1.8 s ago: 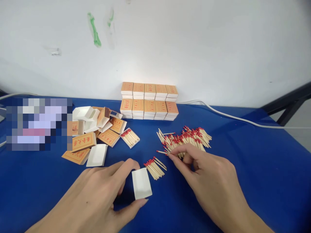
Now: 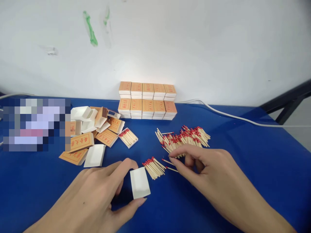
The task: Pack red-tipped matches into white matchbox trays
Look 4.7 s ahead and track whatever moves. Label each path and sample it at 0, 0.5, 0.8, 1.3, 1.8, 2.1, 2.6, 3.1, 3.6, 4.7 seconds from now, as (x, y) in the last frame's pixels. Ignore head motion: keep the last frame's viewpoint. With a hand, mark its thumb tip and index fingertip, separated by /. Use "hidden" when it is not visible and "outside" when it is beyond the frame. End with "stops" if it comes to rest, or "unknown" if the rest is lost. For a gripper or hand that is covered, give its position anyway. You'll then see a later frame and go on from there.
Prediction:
red-tipped match: (168, 162) (165, 158) (160, 155) (163, 160) hidden hidden hidden hidden hidden hidden
red-tipped match: hidden hidden hidden (163, 152) (157, 159) hidden hidden hidden hidden hidden
red-tipped match: hidden hidden hidden hidden hidden hidden hidden (166, 149) (161, 157) hidden
right hand: (174, 160)/(171, 160) (170, 159)/(174, 164) (164, 156)/(166, 163) (172, 154)/(170, 159) (165, 158)/(164, 165) (170, 153)/(169, 156) (173, 152)/(170, 155) (175, 149)/(170, 153) (168, 157)/(166, 164) (176, 149)/(172, 155)

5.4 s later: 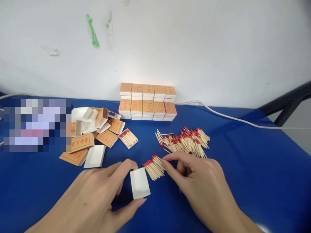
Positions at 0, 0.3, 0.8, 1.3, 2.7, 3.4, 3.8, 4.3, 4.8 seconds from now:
red-tipped match: hidden (166, 150) (161, 158) hidden hidden hidden hidden hidden hidden
right hand: (167, 159)/(165, 166) (173, 152)/(168, 155) (168, 155)/(167, 164) (176, 149)/(174, 150) (168, 153)/(170, 163) (167, 153)/(165, 158) (169, 153)/(167, 159) (172, 154)/(170, 160) (174, 153)/(173, 159)

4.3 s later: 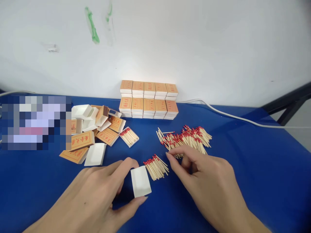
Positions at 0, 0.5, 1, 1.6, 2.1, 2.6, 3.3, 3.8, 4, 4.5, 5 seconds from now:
red-tipped match: hidden (165, 150) (161, 158) hidden hidden hidden hidden hidden hidden hidden hidden
right hand: (173, 153)/(171, 159) (176, 151)/(174, 158) (172, 163)/(170, 168) (177, 151)/(170, 149) (177, 151)/(170, 148) (178, 154)/(170, 153) (175, 149)/(171, 148) (178, 149)/(173, 149) (179, 149)/(175, 152) (179, 149)/(175, 153) (178, 151)/(173, 154)

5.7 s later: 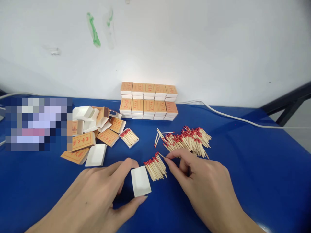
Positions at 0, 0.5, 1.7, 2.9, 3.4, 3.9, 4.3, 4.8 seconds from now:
white matchbox tray: (141, 181) (139, 180) (138, 176) (142, 188) (143, 191) (141, 182) (139, 180) (142, 188)
small bunch of red-tipped matches: hidden hidden (161, 161) (144, 182) (143, 190) (140, 183) (138, 182) (141, 191)
left hand: (139, 189)/(138, 171) (137, 186)/(137, 173) (133, 189)/(134, 170) (139, 197)/(139, 178) (137, 195)/(136, 190) (136, 187)/(134, 182) (135, 182)/(136, 175) (137, 190)/(137, 186)
right hand: (171, 153)/(170, 162) (166, 158)/(166, 162) (160, 164)/(164, 165) (148, 183)/(147, 187) (151, 191)/(148, 188) (162, 179)/(157, 185) (169, 163)/(167, 159) (150, 200)/(150, 197)

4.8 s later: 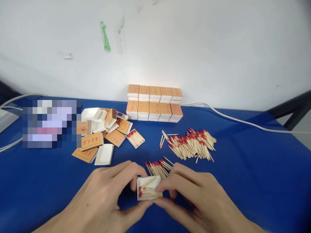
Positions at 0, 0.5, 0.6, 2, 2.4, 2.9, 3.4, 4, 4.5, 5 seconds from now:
white matchbox tray: (149, 188) (150, 195) (150, 197) (151, 191) (152, 191) stops
small bunch of red-tipped matches: (148, 190) (149, 194) (148, 197) (150, 192) (152, 192) hidden hidden hidden hidden hidden
small bunch of red-tipped matches: hidden hidden hidden (168, 164) (166, 164) (150, 190) (152, 189) (153, 190) (153, 191) hidden
small bunch of red-tipped matches: hidden hidden hidden hidden hidden hidden hidden (163, 169) (166, 170) (153, 190)
left hand: (145, 189)/(145, 185) (145, 196)/(140, 198) (146, 200)/(143, 201) (140, 197)/(143, 186) (141, 196)/(142, 186) (146, 196)/(144, 189) (145, 196)/(144, 189) (143, 198)/(144, 189) (144, 198)/(146, 185) (146, 197)/(145, 190)
right hand: (157, 199)/(158, 196) (156, 199)/(158, 203) (157, 198)/(158, 205) (174, 162)/(178, 171) (171, 164)/(174, 169) (159, 188)/(157, 193) (163, 188)/(161, 194) (166, 171)/(171, 171) (171, 168)/(174, 176) (158, 187)/(160, 191)

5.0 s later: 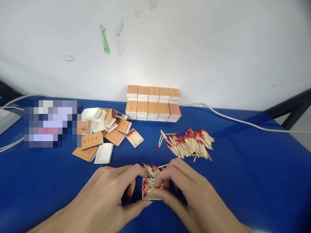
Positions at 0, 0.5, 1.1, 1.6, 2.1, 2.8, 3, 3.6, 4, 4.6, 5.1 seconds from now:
small bunch of red-tipped matches: hidden hidden (161, 171) (160, 173) (153, 184) (151, 188) stops
left hand: (145, 195)/(143, 188) (144, 193)/(144, 185) (142, 197)/(145, 185) (142, 195)/(143, 182) (145, 194)/(144, 182) (146, 194)/(145, 186) (146, 191)/(145, 187) (147, 194)/(148, 190) stops
right hand: (156, 185)/(158, 188) (159, 188)/(155, 191) (165, 174)/(165, 166) (168, 172)/(170, 178) (163, 179)/(162, 183) (158, 189)/(156, 194) (158, 189)/(153, 194) (153, 198)/(149, 199) (152, 198)/(152, 204) (155, 193)/(154, 197) (157, 198)/(150, 201)

